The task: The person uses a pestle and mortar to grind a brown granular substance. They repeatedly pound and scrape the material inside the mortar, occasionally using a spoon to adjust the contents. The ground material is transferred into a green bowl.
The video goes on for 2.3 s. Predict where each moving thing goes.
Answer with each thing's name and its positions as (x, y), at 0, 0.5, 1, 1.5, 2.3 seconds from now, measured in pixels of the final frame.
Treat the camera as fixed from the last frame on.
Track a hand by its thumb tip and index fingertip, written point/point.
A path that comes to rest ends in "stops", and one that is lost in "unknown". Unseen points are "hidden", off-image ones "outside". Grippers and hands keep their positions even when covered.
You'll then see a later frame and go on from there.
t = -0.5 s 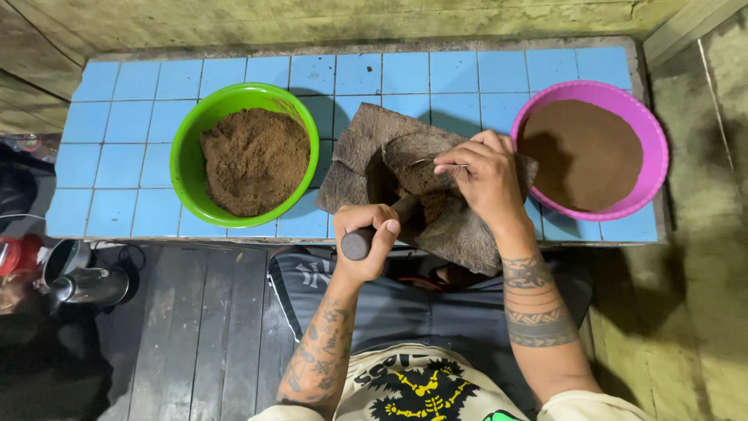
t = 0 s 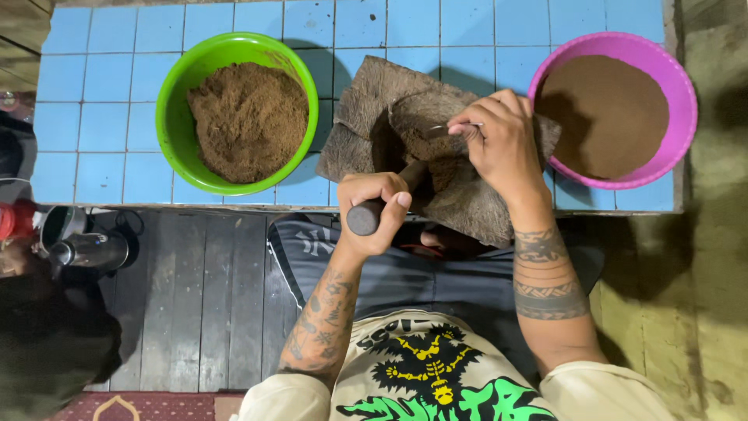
metal spoon: (450, 127) (446, 134) (456, 142) (445, 125) (437, 145)
right hand: (448, 124)/(455, 130) (444, 129)/(450, 134) (448, 131)/(462, 137) (444, 128)/(440, 124) (438, 156)/(433, 151)

